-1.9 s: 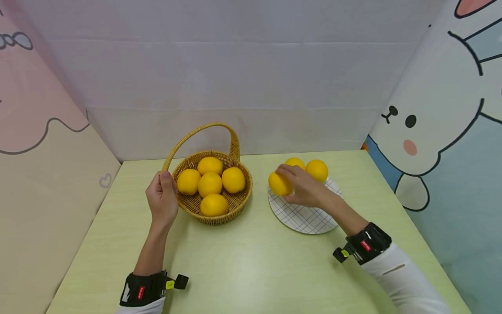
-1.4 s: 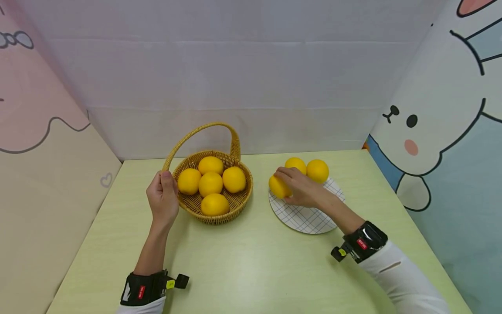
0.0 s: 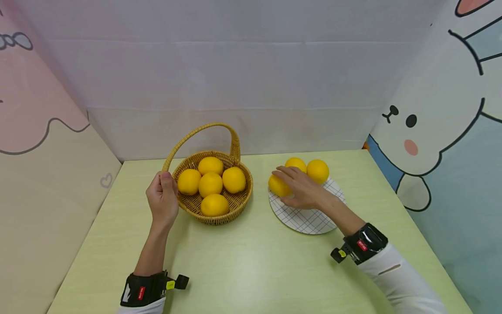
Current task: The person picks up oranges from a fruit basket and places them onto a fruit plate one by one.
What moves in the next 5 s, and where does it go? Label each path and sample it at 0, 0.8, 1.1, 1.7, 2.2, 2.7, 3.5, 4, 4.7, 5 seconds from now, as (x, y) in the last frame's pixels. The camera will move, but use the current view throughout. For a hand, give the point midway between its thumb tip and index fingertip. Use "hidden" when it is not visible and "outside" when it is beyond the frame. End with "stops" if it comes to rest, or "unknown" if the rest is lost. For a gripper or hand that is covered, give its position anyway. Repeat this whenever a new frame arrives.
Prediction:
right hand: (276, 186) (275, 178) (273, 178) (263, 179) (241, 182) (225, 182) (224, 184) (226, 183) stops

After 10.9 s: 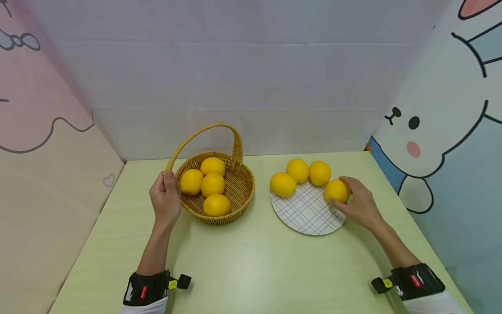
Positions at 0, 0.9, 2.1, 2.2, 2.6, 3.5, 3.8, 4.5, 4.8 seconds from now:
right hand: (335, 190) (333, 189) (315, 179) (307, 178) (278, 178) (219, 187) (210, 192) (205, 202) (205, 205)

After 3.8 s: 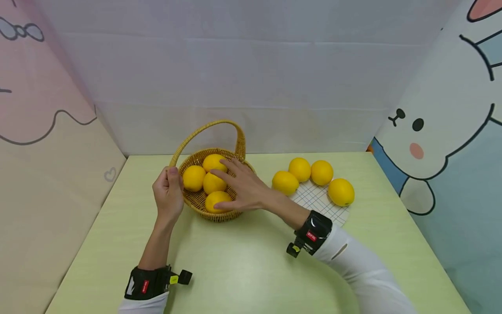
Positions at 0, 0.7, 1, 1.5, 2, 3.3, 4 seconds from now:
orange: (218, 202) (218, 202) (217, 204) (217, 203) (217, 204) (217, 201) (219, 188)
right hand: (213, 189) (207, 199) (207, 202) (208, 204) (208, 204) (209, 203) (212, 188)

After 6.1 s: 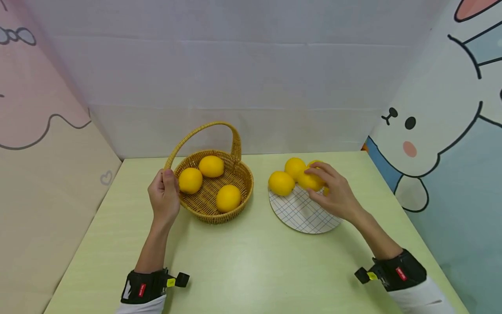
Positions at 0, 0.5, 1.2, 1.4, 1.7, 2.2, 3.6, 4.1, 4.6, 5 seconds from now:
orange: (311, 179) (313, 185) (310, 190) stops
right hand: (307, 182) (306, 189) (301, 195) (300, 196) (300, 196) (300, 197) (299, 193) (299, 187) (298, 184) (282, 186)

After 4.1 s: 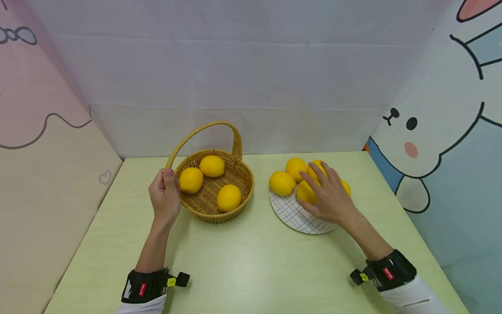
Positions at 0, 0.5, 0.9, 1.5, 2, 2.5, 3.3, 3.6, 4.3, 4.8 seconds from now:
right hand: (300, 187) (298, 185) (283, 186) (244, 190) (216, 193) (211, 192) (216, 198) stops

